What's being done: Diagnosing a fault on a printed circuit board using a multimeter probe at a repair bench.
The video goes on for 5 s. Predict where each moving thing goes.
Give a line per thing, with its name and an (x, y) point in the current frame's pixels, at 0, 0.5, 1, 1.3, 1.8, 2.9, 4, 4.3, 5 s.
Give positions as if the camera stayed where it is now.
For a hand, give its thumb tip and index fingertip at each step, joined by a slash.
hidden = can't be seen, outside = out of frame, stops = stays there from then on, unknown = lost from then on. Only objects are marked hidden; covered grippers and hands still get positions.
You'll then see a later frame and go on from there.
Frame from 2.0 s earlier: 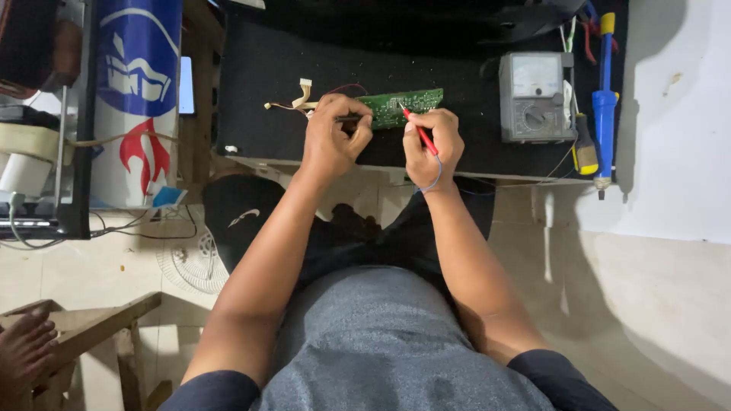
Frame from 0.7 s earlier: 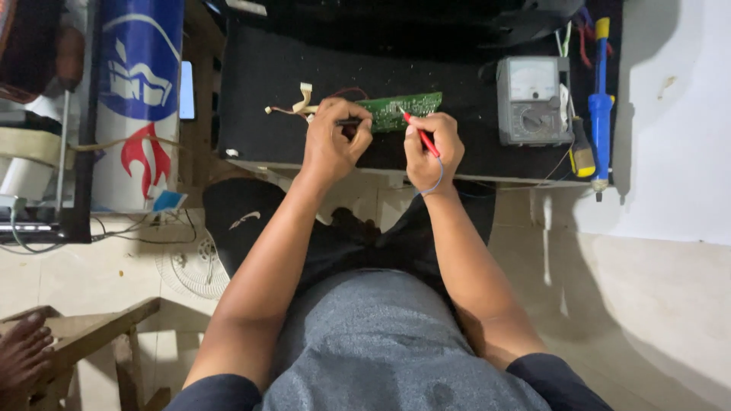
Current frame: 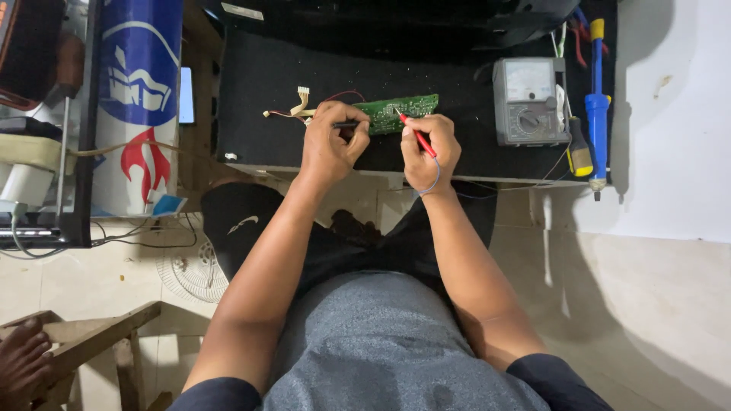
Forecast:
red multimeter probe: (418, 136) (419, 137) (420, 137) (417, 138) (418, 138) (417, 142) (403, 138) stops
left hand: (366, 126)/(367, 120) (365, 125)/(366, 119) (365, 125)/(365, 121) (365, 125)/(364, 119) (354, 119)/(357, 113) stops
right hand: (411, 127)/(409, 126) (411, 126)/(409, 126) (412, 127)/(410, 127) (411, 128)/(408, 128) (411, 127)/(409, 127) (408, 133)/(409, 133) (389, 132)/(389, 131) stops

